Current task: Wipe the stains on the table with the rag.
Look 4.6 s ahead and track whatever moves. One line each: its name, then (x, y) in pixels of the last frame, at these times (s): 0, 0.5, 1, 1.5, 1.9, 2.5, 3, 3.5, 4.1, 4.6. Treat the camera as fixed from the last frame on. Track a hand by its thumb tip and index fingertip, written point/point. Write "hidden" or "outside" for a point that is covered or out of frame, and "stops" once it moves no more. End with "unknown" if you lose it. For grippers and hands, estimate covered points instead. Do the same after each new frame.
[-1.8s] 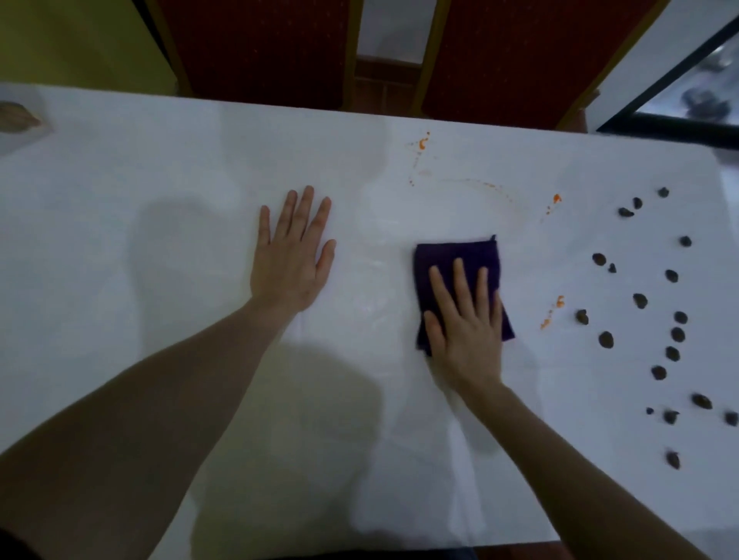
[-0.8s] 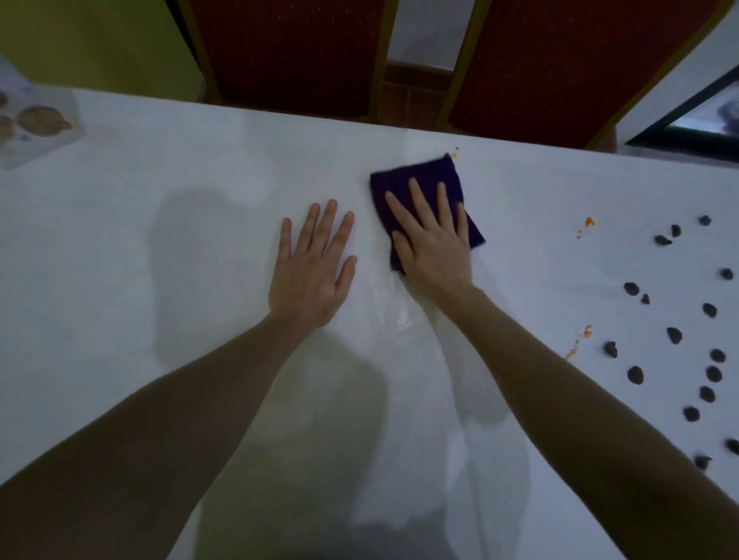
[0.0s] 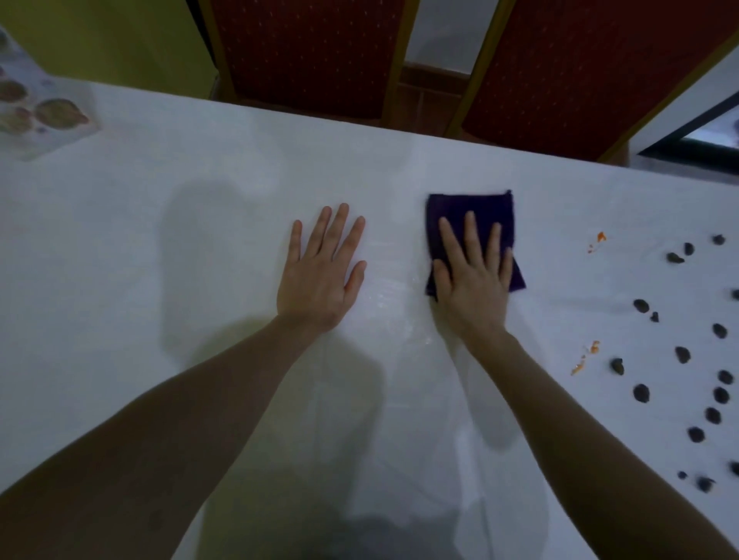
purple rag: (472, 241) (531, 210) (390, 176) (537, 203) (456, 315) (398, 281) (506, 268) (461, 404) (392, 436) (541, 367)
left hand: (361, 259)/(355, 217) (355, 260)/(353, 216) (324, 236)/(315, 192) (323, 235)/(315, 193) (323, 236)/(314, 193) (323, 239)/(315, 196) (313, 255)/(308, 211) (293, 372)/(289, 323) (296, 375)/(291, 325) (396, 363)/(395, 316)
right hand: (439, 261)/(450, 222) (504, 224)/(520, 189) (369, 194)/(369, 159) (511, 212)/(532, 183) (434, 345)/(440, 300) (374, 308)/(380, 263) (469, 276)/(490, 241) (434, 431)/(444, 383) (367, 471)/(374, 423) (507, 381)/(527, 338)

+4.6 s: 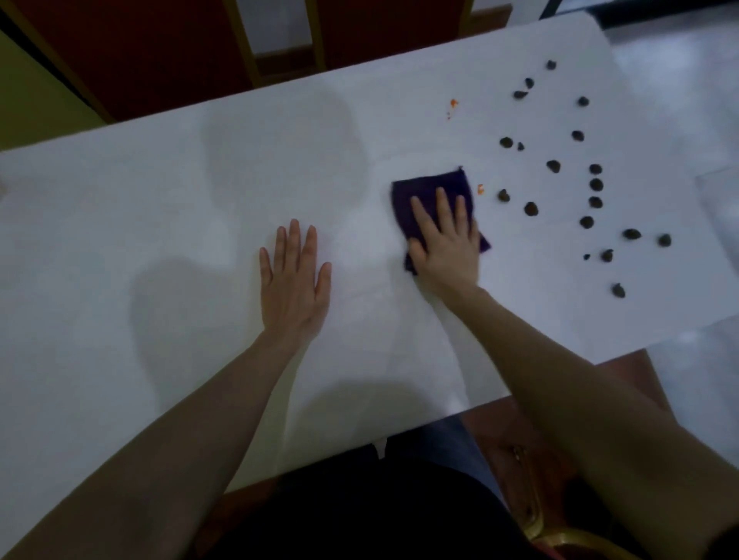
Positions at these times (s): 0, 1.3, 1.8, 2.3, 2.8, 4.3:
purple rag: (436, 219) (464, 156) (448, 203) (486, 100) (392, 111) (407, 192)
bunch of brown debris pieces: (569, 182) (569, 182) (569, 182) (573, 145) (570, 183) (570, 183)
left hand: (321, 265)/(306, 230) (339, 208)/(322, 176) (339, 205)/(321, 176) (340, 206)/(322, 176) (332, 189)/(311, 159) (332, 188)/(311, 159)
right hand: (414, 241)/(419, 204) (447, 179)/(450, 142) (440, 229)/(427, 195) (471, 118)/(474, 86) (386, 136)/(375, 106) (393, 220)/(390, 182)

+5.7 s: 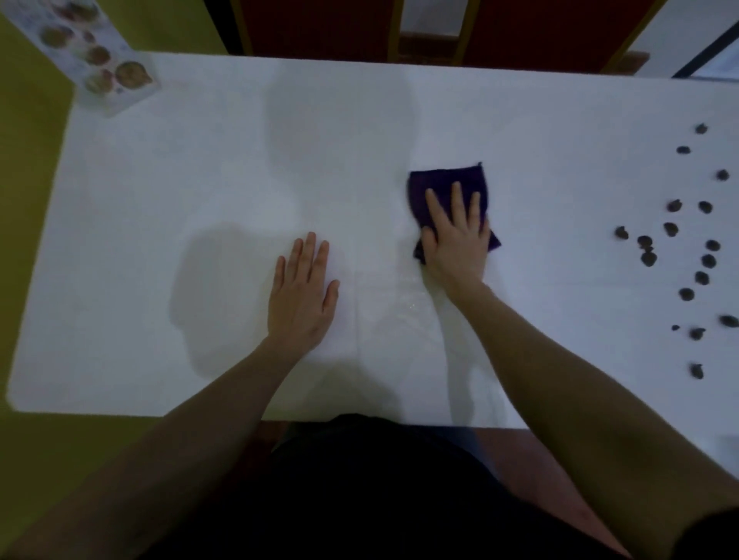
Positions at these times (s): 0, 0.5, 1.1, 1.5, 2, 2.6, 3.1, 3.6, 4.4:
purple rag: (451, 211) (511, 304) (484, 351) (608, 353) (728, 342) (577, 309) (668, 255) (677, 259) (699, 194)
bunch of brown debris pieces: (684, 248) (684, 248) (684, 248) (684, 248) (696, 253) (720, 255) outside outside outside
left hand: (330, 279)/(319, 243) (329, 282)/(319, 244) (398, 282)/(397, 243) (509, 300)/(502, 257) (582, 305)/(563, 263) (534, 263)/(518, 228) (527, 266)/(515, 229) (545, 230)/(537, 197) (544, 192)/(538, 161)
right hand: (427, 231)/(434, 194) (486, 322)/(496, 286) (467, 377)/(468, 337) (598, 377)/(596, 338) (720, 360)/(727, 328) (577, 335)/(567, 299) (659, 270)/(666, 235) (678, 273)/(683, 240) (688, 201)/(705, 175)

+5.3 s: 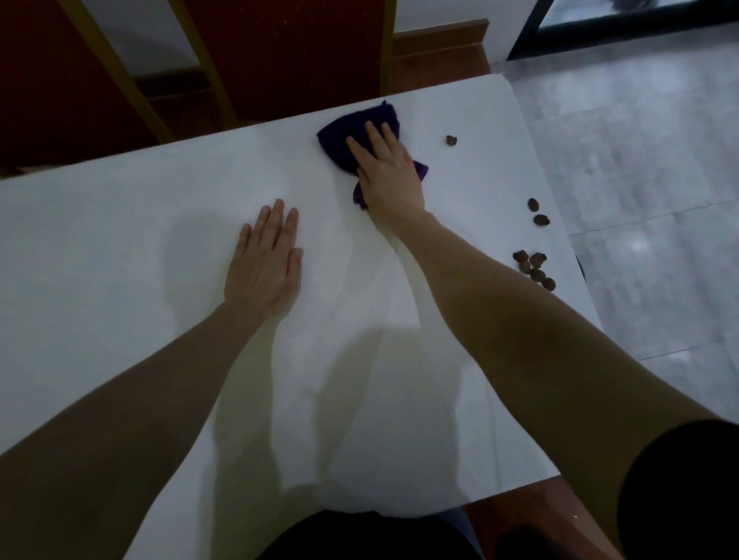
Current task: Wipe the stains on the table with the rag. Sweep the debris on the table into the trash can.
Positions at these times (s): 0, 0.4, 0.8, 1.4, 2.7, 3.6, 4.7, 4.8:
purple rag: (369, 152) (472, 155) (501, 209) (420, 323) (485, 337) stops
black lined trash can: (581, 268) (581, 268) (581, 268) (581, 268) (581, 268) (526, 285) (724, 251) (732, 250)
bunch of brown debris pieces: (535, 261) (533, 261) (540, 285) stops
left hand: (294, 246)/(288, 208) (294, 248)/(288, 210) (300, 252)/(295, 214) (328, 310)/(323, 267) (636, 261)/(619, 229) (483, 289)/(490, 253) (606, 243)/(645, 175) (607, 245)/(646, 176)
right hand: (366, 167)/(355, 132) (458, 169)/(476, 129) (483, 219)/(507, 183) (411, 350)/(407, 312) (687, 274)/(703, 244) (577, 286)/(579, 255) outside outside

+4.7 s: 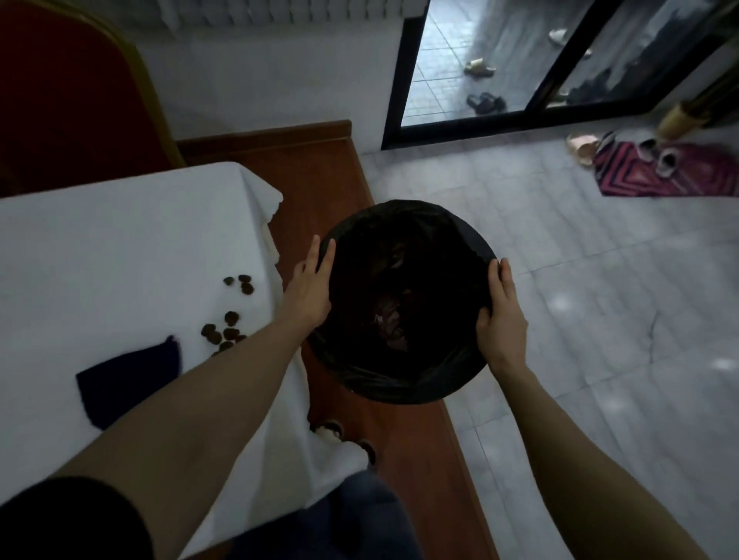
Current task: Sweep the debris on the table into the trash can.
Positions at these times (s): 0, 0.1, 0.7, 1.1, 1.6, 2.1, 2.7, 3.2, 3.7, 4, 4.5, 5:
purple rag: (131, 387) (131, 387) (133, 405) (142, 399) (183, 424) (247, 414) (303, 402) (152, 349) (164, 343) (218, 351) (285, 357) (163, 260)
black lined trash can: (402, 300) (399, 299) (378, 326) (360, 364) (357, 378) (357, 388) (357, 391) (351, 385) (340, 365) (333, 361) stops
bunch of brown debris pieces: (229, 327) (229, 327) (229, 327) (229, 327) (234, 360) (254, 349) (231, 328) (231, 328) (230, 328) (263, 338) (238, 283) (238, 283)
left hand: (318, 297)/(330, 239) (313, 299)/(321, 239) (170, 374)/(144, 332) (179, 403)/(152, 368) (202, 429)/(186, 392) (267, 417)/(249, 381) (315, 408)/(311, 365) (163, 358)/(152, 320) (180, 347)/(173, 315) (231, 359)/(229, 322) (294, 370)/(303, 333) (167, 266)/(169, 232)
right hand: (492, 309)/(496, 261) (492, 307)/(497, 255) (458, 335)/(465, 284) (434, 379)/(443, 330) (433, 384)/(436, 333) (433, 391)/(434, 342) (432, 391)/(433, 343) (427, 383)/(426, 334) (411, 369)/(414, 321) (405, 368)/(410, 317) (402, 376)/(407, 324) (406, 372)/(413, 320)

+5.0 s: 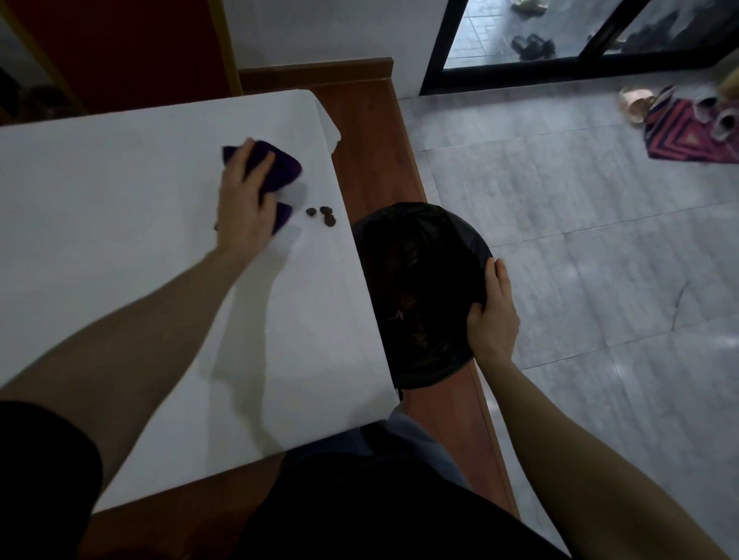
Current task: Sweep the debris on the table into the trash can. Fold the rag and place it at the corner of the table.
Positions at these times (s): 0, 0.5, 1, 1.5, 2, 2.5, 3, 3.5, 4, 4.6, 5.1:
purple rag: (257, 185) (270, 195) (344, 244) (321, 272) (274, 300) stops
black lined trash can: (412, 294) (409, 282) (413, 283) (418, 291) (435, 302) (492, 272) (465, 267) (431, 288) stops
left hand: (264, 190)/(264, 156) (284, 200)/(282, 173) (360, 252)/(362, 222) (329, 275)/(329, 244) (299, 296)/(286, 259) (432, 255)/(426, 212) (400, 259)/(401, 228) (383, 279)/(386, 254) (382, 284)/(382, 259) (431, 260)/(430, 232) (326, 240)/(320, 200)
right hand: (483, 308)/(494, 259) (485, 293)/(496, 245) (486, 294)/(497, 248) (493, 303)/(505, 256) (508, 315)/(519, 266) (571, 303)/(594, 263) (512, 299)/(531, 273) (466, 313)/(480, 296) (457, 313)/(475, 295) (488, 299)/(501, 271) (405, 284)/(419, 250)

